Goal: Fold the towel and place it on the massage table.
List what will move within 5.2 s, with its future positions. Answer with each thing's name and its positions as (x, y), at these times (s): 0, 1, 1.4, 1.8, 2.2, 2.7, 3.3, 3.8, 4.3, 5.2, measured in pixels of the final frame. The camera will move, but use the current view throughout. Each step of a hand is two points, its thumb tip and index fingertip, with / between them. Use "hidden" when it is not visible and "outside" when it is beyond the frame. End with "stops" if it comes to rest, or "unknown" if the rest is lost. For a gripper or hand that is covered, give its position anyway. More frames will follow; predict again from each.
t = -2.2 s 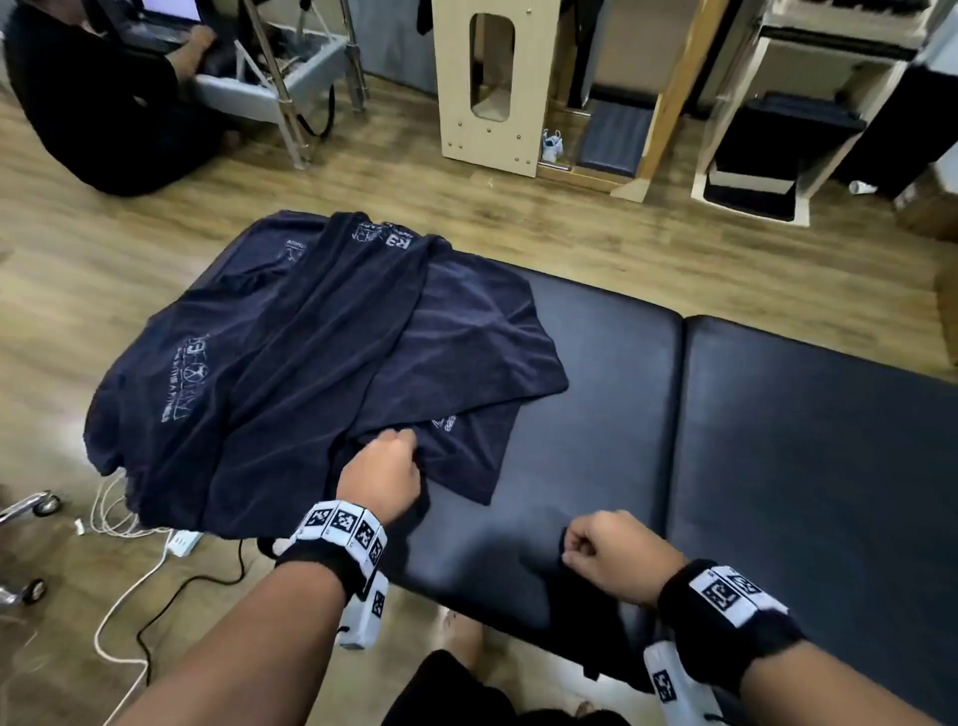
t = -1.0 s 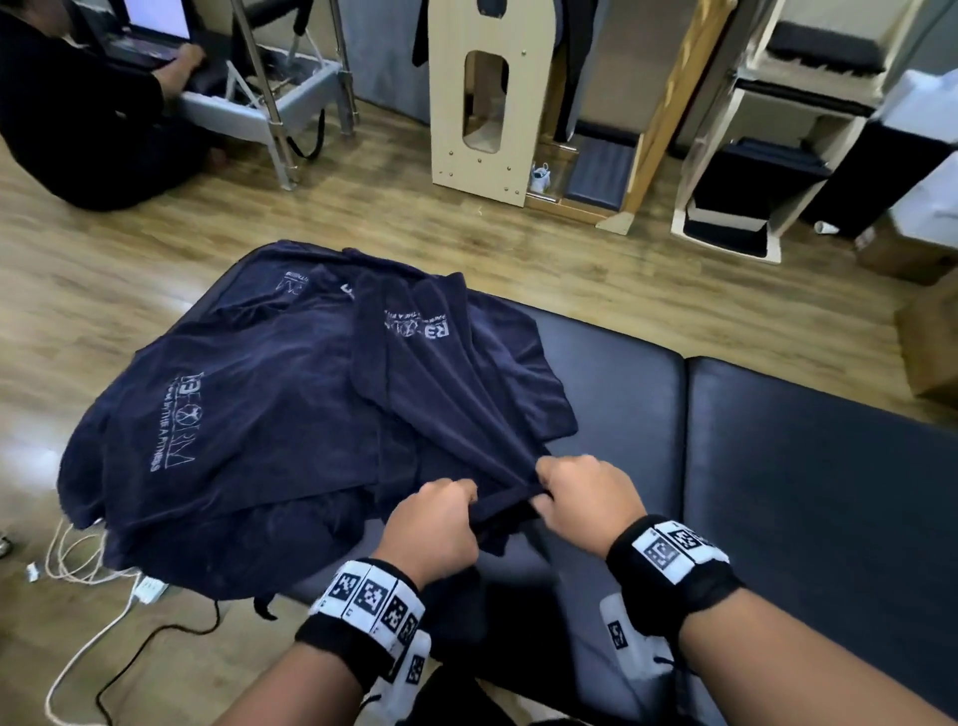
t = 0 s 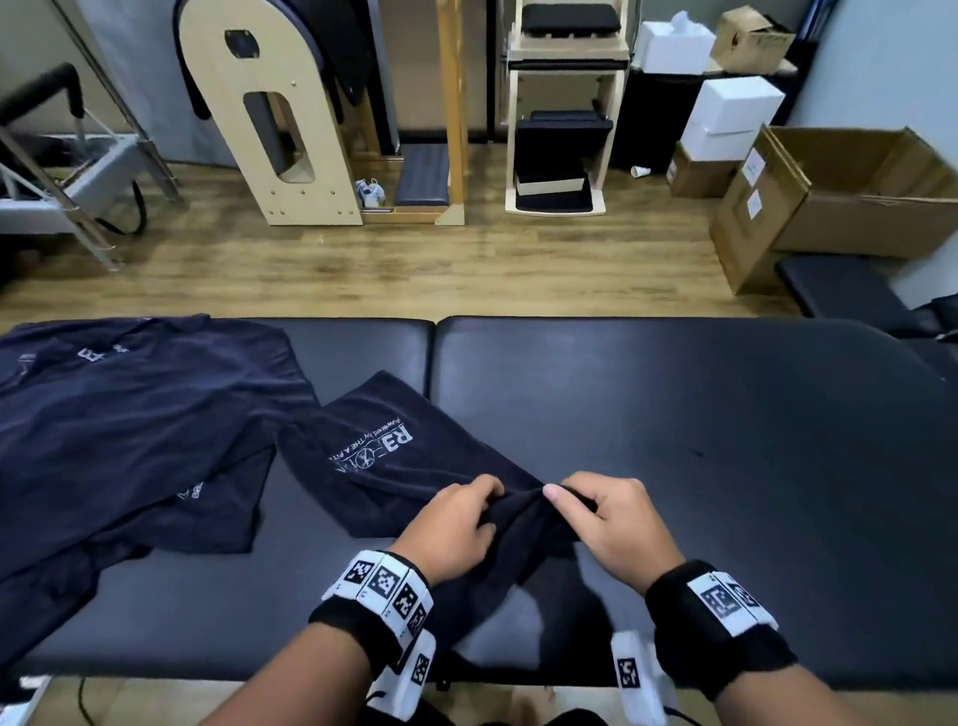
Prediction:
navy towel with white logo: (442, 486) (430, 472) (385, 451) (441, 467) (451, 473) (466, 443) (460, 53) (524, 362) (515, 491) (541, 477)
left hand: (491, 525)/(499, 506) (452, 476)/(457, 471) (489, 440)/(483, 453) (451, 469)/(434, 475) (396, 429)/(388, 430) (375, 352)/(381, 355) outside (389, 373)/(400, 372) (372, 575)/(379, 585) (425, 388)/(427, 394)
right hand: (547, 490)/(583, 522) (572, 454)/(543, 438) (484, 463)/(479, 446) (561, 425)/(550, 414) (602, 461)/(606, 468) (631, 405)/(607, 411) outside (706, 392)/(690, 383) (737, 611)/(700, 612) (658, 402)/(645, 406)

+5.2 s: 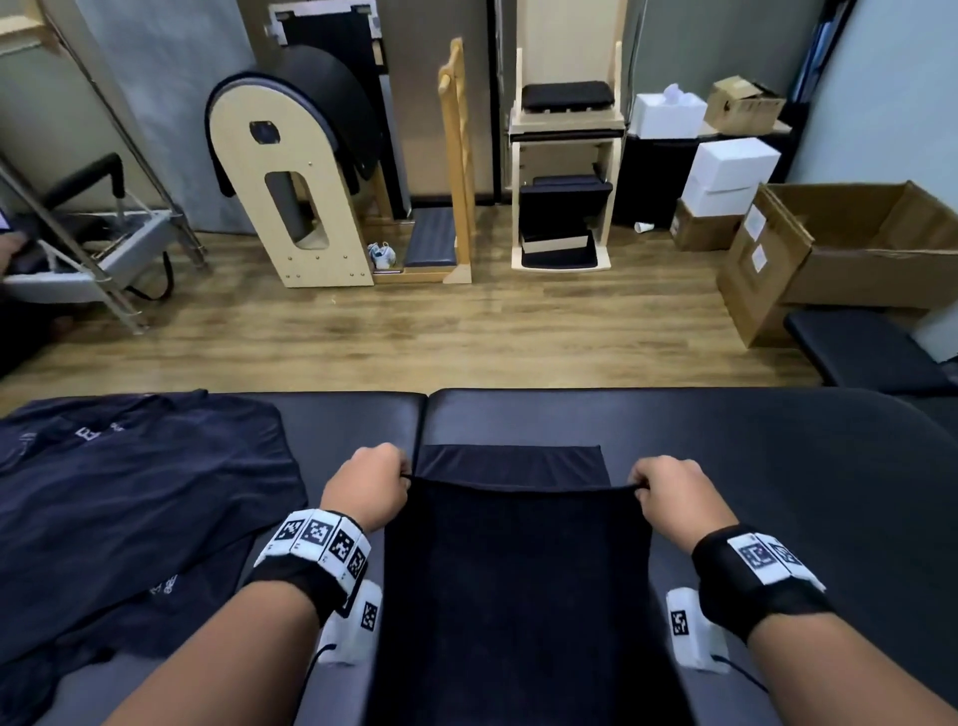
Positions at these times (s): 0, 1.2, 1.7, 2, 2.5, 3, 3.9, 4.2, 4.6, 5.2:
navy towel with white logo: (521, 584) (506, 549) (499, 353) (505, 370) (507, 518) (499, 596) (499, 535) (489, 546) (502, 587) (509, 610)
left hand: (399, 482)/(401, 488) (423, 449)/(421, 446) (382, 311)/(370, 307) (385, 409)/(389, 404) (396, 619)/(408, 611) (378, 657)/(377, 647) (409, 500)/(416, 496) (400, 533)/(400, 530) (423, 673)/(410, 669) outside
right hand: (649, 495)/(635, 500) (602, 456)/(598, 458) (652, 303)/(649, 299) (651, 409)/(638, 390) (654, 625)/(654, 626) (651, 656)/(648, 658) (576, 510)/(576, 503) (564, 533)/(560, 512) (519, 628)/(516, 601) outside

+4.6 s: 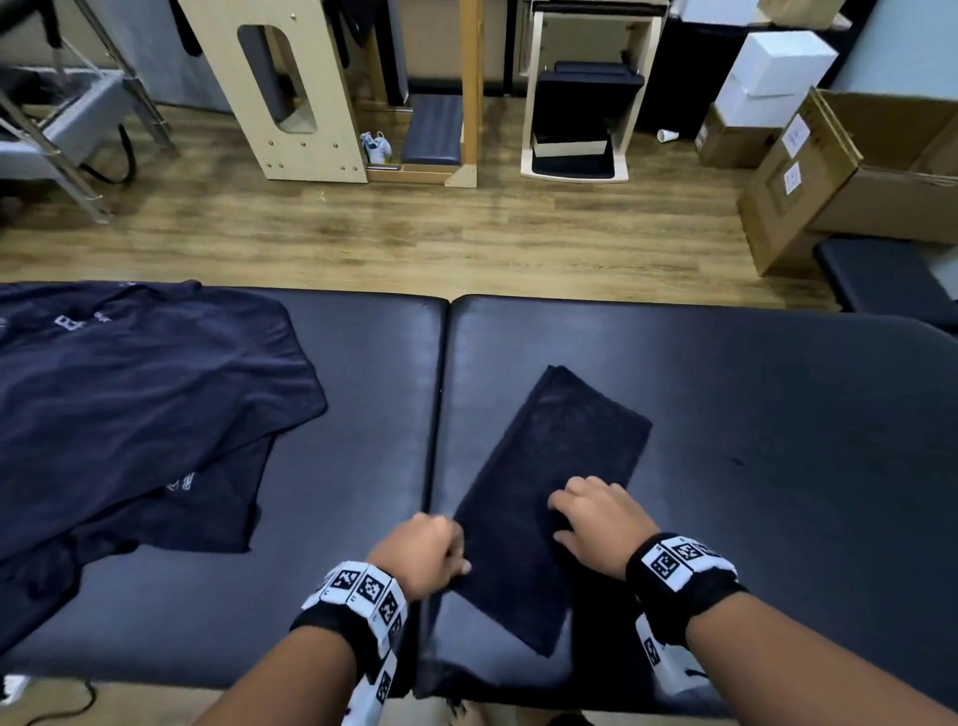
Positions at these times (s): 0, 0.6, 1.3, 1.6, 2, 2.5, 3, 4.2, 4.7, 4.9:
navy towel with white logo: (542, 494) (549, 499) (560, 456) (564, 460) (561, 464) (566, 510) (663, 556) (853, 374) (848, 363) (848, 363)
left hand: (463, 570)/(450, 565) (435, 645)/(456, 616) (530, 425)/(537, 413) (546, 377)/(544, 357) (542, 419)/(513, 407) (554, 500)/(523, 502) (664, 539)/(627, 529) (918, 396)/(910, 387) (878, 499)/(863, 499) (841, 620)/(821, 619)
right hand: (559, 531)/(553, 507) (557, 681)/(569, 620) (630, 469)/(631, 445) (625, 416)/(643, 392) (633, 403)/(650, 419) (630, 516)/(635, 515) (755, 576)/(757, 578) outside outside outside

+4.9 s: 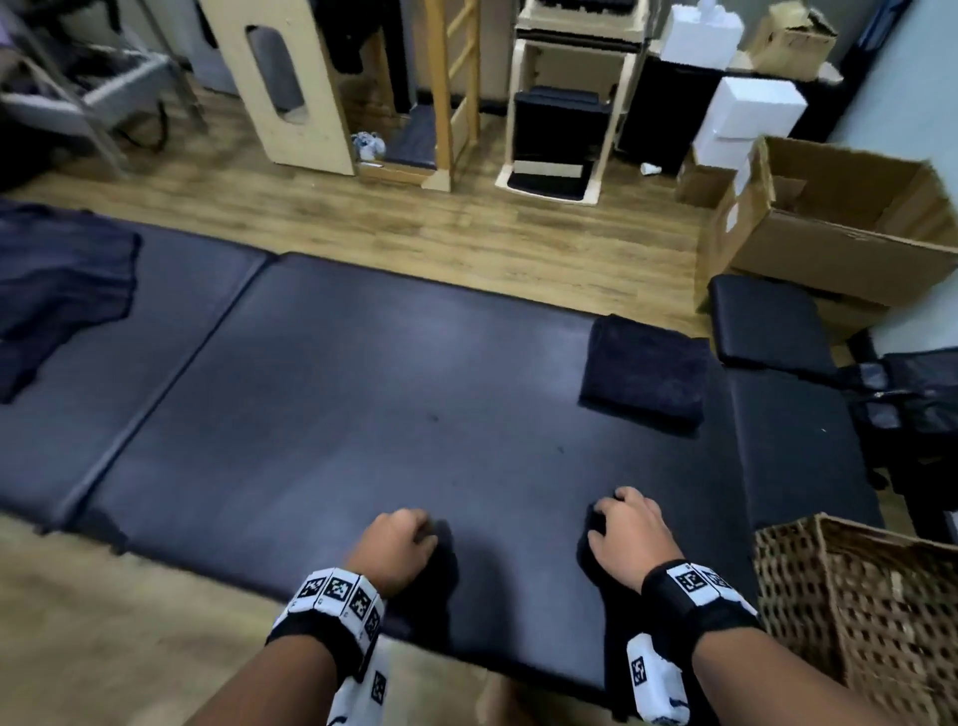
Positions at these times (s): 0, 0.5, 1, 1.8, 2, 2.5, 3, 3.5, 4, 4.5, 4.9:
navy towel with white logo: (60, 262) (60, 262) (60, 262) (60, 262) (60, 262) (60, 262) (60, 262) outside outside (53, 312) (53, 303)
left hand: (422, 550)/(416, 550) outside outside outside outside outside outside outside outside outside outside
right hand: (590, 537)/(588, 520) (388, 720)/(405, 714) (235, 682)/(251, 666) outside outside outside outside outside outside outside outside

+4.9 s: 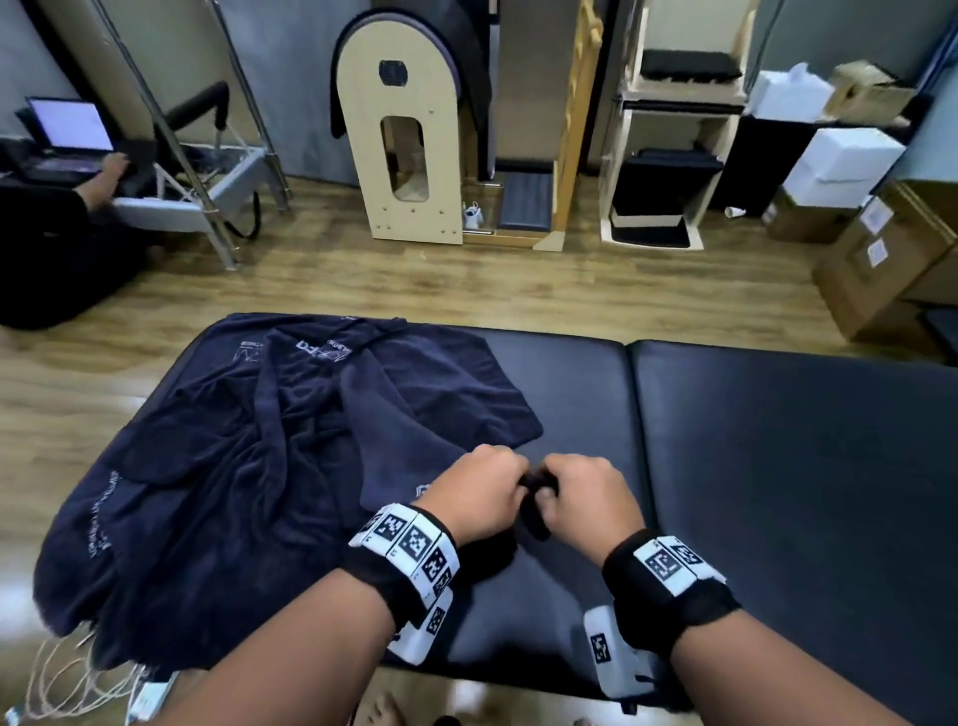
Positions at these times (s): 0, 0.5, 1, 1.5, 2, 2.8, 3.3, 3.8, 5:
navy towel with white logo: (442, 427) (613, 467) (658, 495) (659, 469) (731, 203) (792, 477) (820, 566) (779, 527) (717, 495)
left hand: (516, 489)/(514, 493) (658, 479)/(669, 481) (643, 413)/(628, 409) (599, 319)/(608, 327) outside (780, 589)/(778, 601) (794, 648)/(818, 674) (724, 423)/(733, 434) (649, 369)/(649, 373)
right hand: (545, 495)/(547, 489) (872, 515)/(858, 503) (909, 521)/(865, 508) (850, 395)/(828, 393) outside outside outside outside (814, 384)/(807, 386)

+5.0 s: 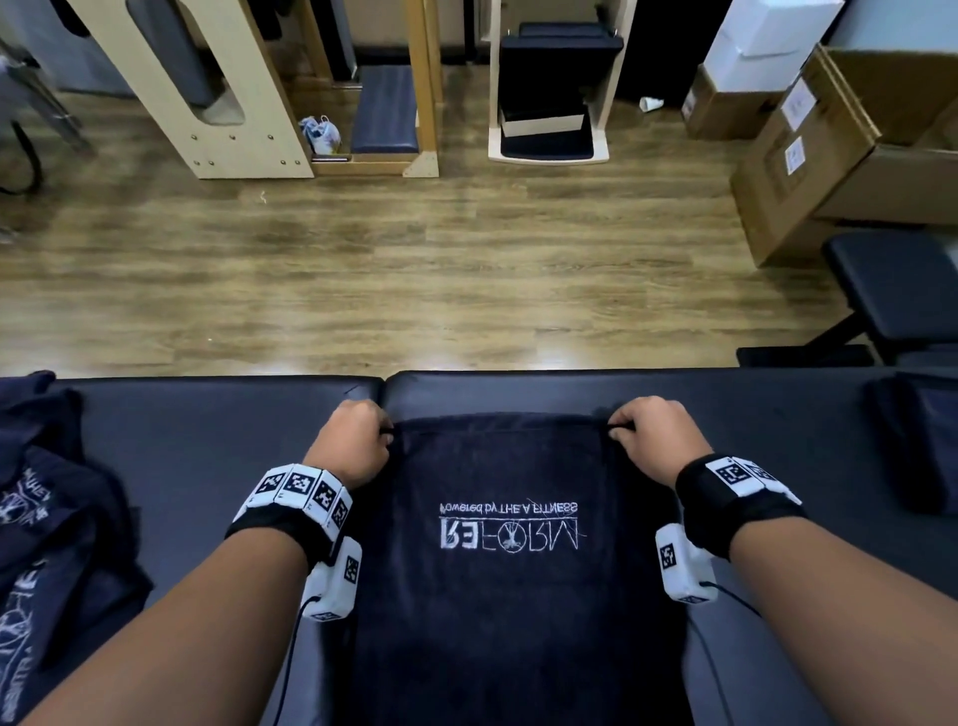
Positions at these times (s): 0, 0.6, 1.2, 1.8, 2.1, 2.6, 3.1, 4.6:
navy towel with white logo: (512, 569) (485, 404) (530, 647) (531, 717) (523, 655) (512, 617) (530, 672) (626, 714)
left hand: (382, 436)/(389, 438) (241, 298)/(245, 311) outside outside (364, 585)/(374, 587) (400, 542)/(415, 536) (400, 665)/(390, 662) outside/(553, 706)
right hand: (618, 431)/(611, 432) (773, 293)/(761, 291) outside (721, 723)/outside (689, 585)/(689, 594) (622, 584)/(619, 571) (600, 653)/(592, 609) outside

